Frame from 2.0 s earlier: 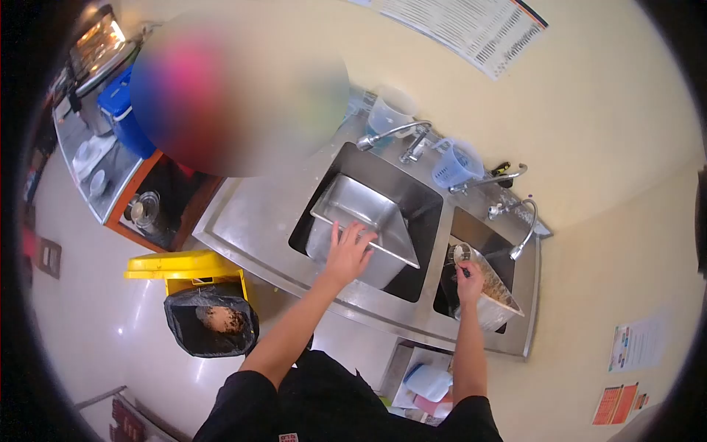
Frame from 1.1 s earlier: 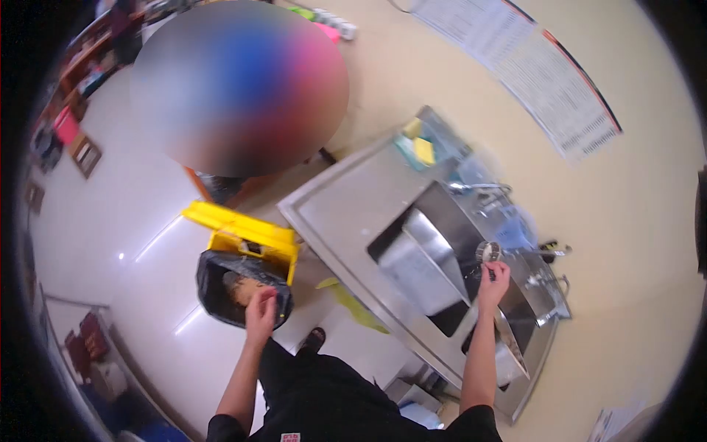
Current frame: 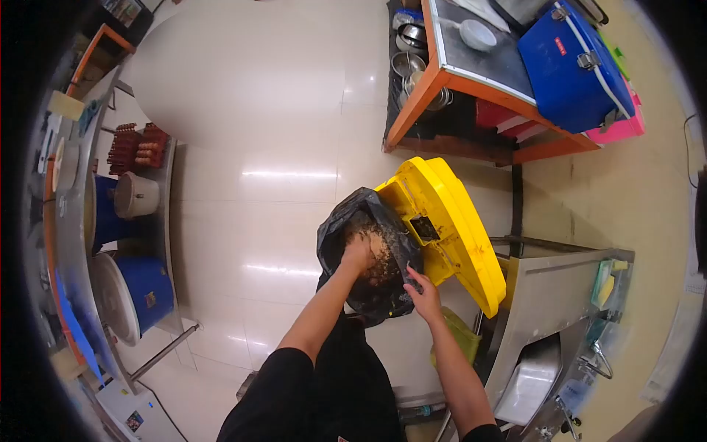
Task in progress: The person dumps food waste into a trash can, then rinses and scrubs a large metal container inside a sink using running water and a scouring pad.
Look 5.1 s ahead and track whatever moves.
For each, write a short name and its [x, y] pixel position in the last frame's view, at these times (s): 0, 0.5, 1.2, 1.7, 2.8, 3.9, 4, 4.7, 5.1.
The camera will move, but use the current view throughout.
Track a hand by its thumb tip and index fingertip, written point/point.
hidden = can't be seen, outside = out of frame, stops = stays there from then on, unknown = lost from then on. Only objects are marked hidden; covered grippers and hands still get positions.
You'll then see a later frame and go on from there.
large steel food pan: [530, 385] [530, 385] [530, 385] [530, 385] [543, 386] [544, 380] [543, 378] [532, 369] [524, 366]
round metal sink strainer: hidden hidden [373, 252] [493, 410] [504, 430] [545, 426] hidden hidden hidden
small gray scouring pad: [432, 326] [420, 304] [428, 328] [466, 410] hidden hidden hidden hidden hidden
flexible chrome spray faucet: [599, 356] [599, 356] [599, 356] [599, 356] [599, 356] [599, 356] [599, 356] [599, 356] [584, 373]
left hand: [374, 262]/[367, 239] [376, 247]/[372, 238] [370, 265]/[366, 240] [448, 396]/[474, 367] [564, 405]/[567, 400] [574, 401]/[578, 397] [571, 401]/[574, 398] [551, 413]/[552, 404] [584, 375]/[583, 366]
right hand: [406, 287]/[409, 268] [410, 305]/[410, 291] [425, 321]/[425, 313] [464, 406]/[473, 396] [494, 419]/[495, 418] [526, 384]/[527, 379] [511, 378]/[512, 376] [571, 392]/[572, 388] [575, 371]/[579, 369]

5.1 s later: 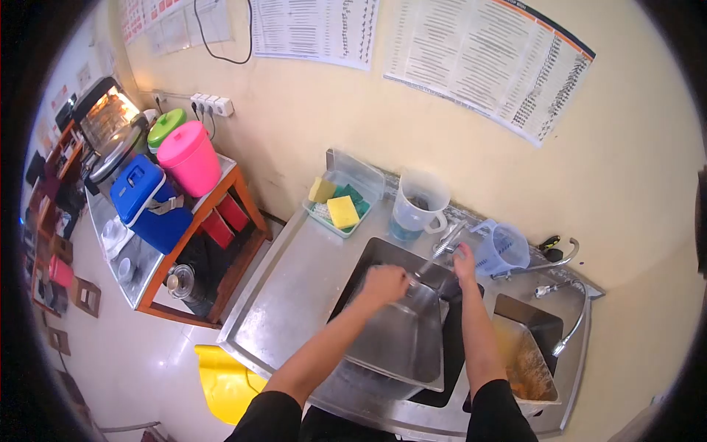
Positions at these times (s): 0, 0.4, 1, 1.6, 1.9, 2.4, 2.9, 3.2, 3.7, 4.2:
large steel food pan: [395, 337] [395, 337] [395, 337] [395, 337] [394, 332] [392, 328] [397, 331] [392, 331] [403, 333] [374, 331]
flexible chrome spray faucet: [412, 280] [425, 295] [419, 293] [409, 289] [391, 272] [398, 261] [410, 296] [435, 315] [454, 292] [409, 286]
left hand: [410, 284]/[400, 279] [418, 289]/[419, 295] [395, 297]/[400, 303] [414, 313]/[416, 316] [386, 327]/[380, 322] [380, 330]/[379, 323] [384, 346]/[380, 339] [387, 373]/[369, 371] [463, 381]/[450, 392] [388, 337]/[389, 329]
right hand: [454, 255]/[461, 243] [444, 286]/[443, 279] [404, 304]/[402, 299] [423, 279]/[417, 279] [398, 264]/[400, 263] [403, 258]/[407, 256] [416, 283]/[418, 286] [438, 299]/[439, 302] [453, 286]/[455, 284] [415, 278]/[414, 278]

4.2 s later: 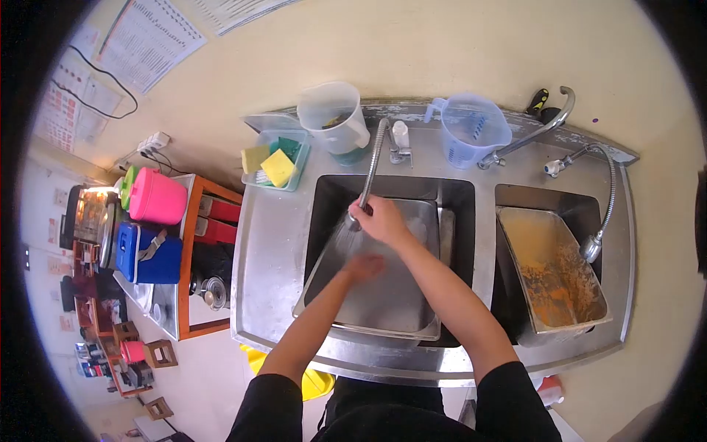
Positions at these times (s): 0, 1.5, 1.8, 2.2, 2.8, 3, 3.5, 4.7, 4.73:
flexible chrome spray faucet: [355, 220] [396, 243] [388, 245] [391, 242] [417, 241] [417, 241] [412, 245] [411, 251] [410, 250]
left hand: [384, 274]/[386, 263] [391, 340]/[410, 336] [400, 337]/[418, 331] [398, 331]/[414, 325] [399, 337]/[414, 337] [410, 336]/[420, 337] [431, 329]/[435, 319] [412, 340]/[407, 336] [416, 341]/[407, 337]
right hand: [352, 209]/[356, 208] [390, 223]/[397, 228] [383, 224]/[386, 230] [384, 225]/[391, 230] [408, 225]/[413, 230] [408, 226]/[415, 230] [403, 226]/[410, 232] stops

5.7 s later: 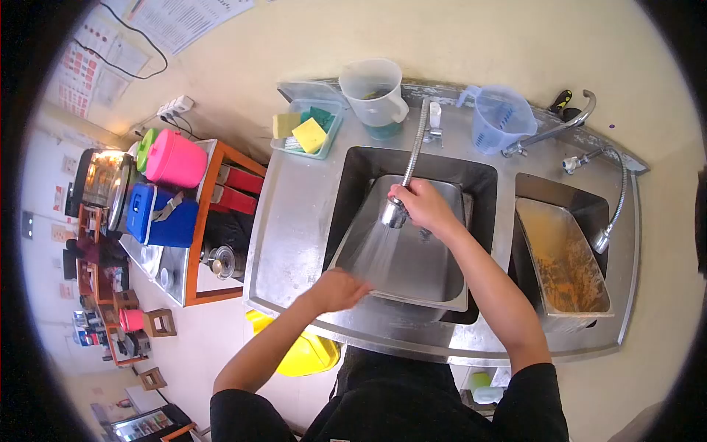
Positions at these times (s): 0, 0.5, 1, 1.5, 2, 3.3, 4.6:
large steel food pan: [402, 249] [401, 246] [403, 261] [383, 244] [362, 240] [350, 218] [390, 263]
flexible chrome spray faucet: [394, 213] [428, 217] [456, 173] [457, 173] [440, 193] [402, 213] [402, 190]
left hand: [372, 289]/[358, 294] [425, 309]/[428, 298] [389, 271]/[379, 268] [308, 246]/[320, 259] [287, 240]/[303, 239] [288, 197]/[293, 197] [341, 305]/[359, 295]
right hand: [394, 188]/[395, 199] [423, 195]/[428, 202] [451, 170]/[455, 164] [453, 172]/[458, 166] [440, 187]/[443, 181] [414, 246]/[416, 241] [394, 183]/[400, 180]

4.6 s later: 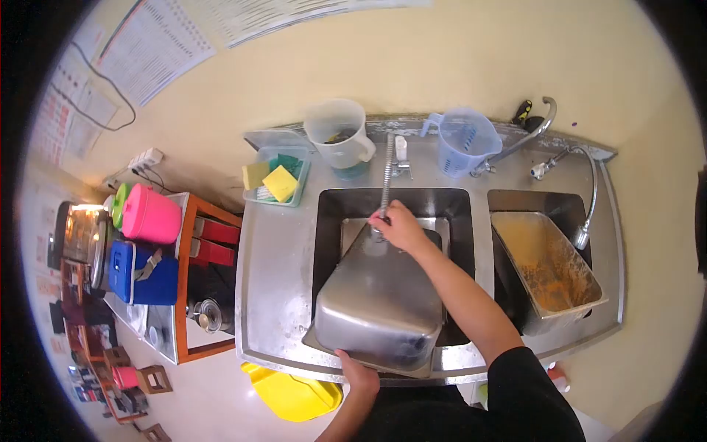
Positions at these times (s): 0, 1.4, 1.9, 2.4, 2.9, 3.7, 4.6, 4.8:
large steel food pan: [378, 301] [381, 286] [380, 286] [379, 287] [385, 286] [390, 291] [393, 291] [390, 285]
flexible chrome spray faucet: [379, 229] [400, 237] stops
left hand: [337, 348]/[353, 336] [392, 325]/[364, 308] [384, 320]/[365, 309] [362, 313]/[364, 307] [350, 307]/[362, 298] [309, 299]/[325, 291] [352, 334]/[354, 326] [351, 324]/[351, 314]
right hand: [370, 223]/[375, 219] [354, 254]/[349, 246] [390, 263]/[381, 251] [415, 310]/[412, 289] [410, 348]/[388, 337] [349, 344]/[333, 331] [362, 242]/[361, 239] [402, 258]/[397, 248]

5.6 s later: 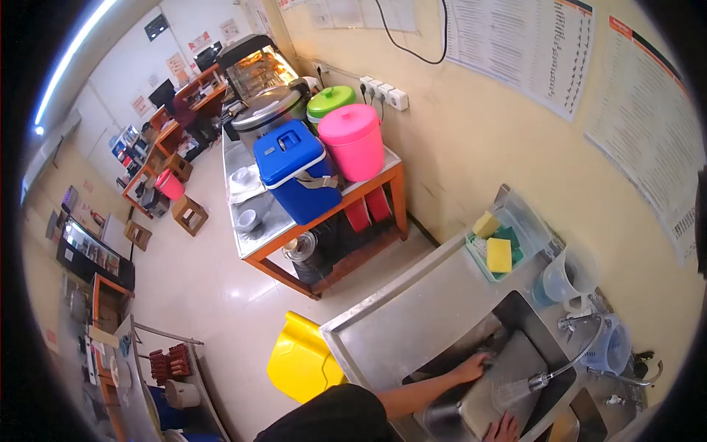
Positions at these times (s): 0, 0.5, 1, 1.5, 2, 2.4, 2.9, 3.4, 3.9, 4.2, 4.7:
large steel food pan: [492, 392] [498, 385] [507, 387] [511, 394] [498, 391] [497, 378] [501, 388] [499, 402] [496, 405] [498, 403] [504, 408]
small gray scouring pad: [487, 361] [495, 348] [505, 378] [516, 417] [512, 383] [518, 380] [524, 376] [515, 411] outside outside outside
left hand: [485, 369]/[490, 361] [495, 351]/[491, 348] [510, 396]/[520, 384] [515, 417]/[526, 411] [491, 393]/[491, 369] [492, 387]/[490, 361] [496, 385]/[496, 365] [497, 386]/[503, 372] [497, 388]/[502, 371] [498, 392]/[502, 378] [510, 405]/[520, 401]
right hand: [489, 428]/[504, 417] [494, 421]/[509, 410] [496, 421]/[511, 409] [512, 425]/[529, 417] [505, 387]/[512, 376] [504, 324]/[510, 320] [519, 378]/[529, 372] [522, 410]/[511, 404] outside outside outside

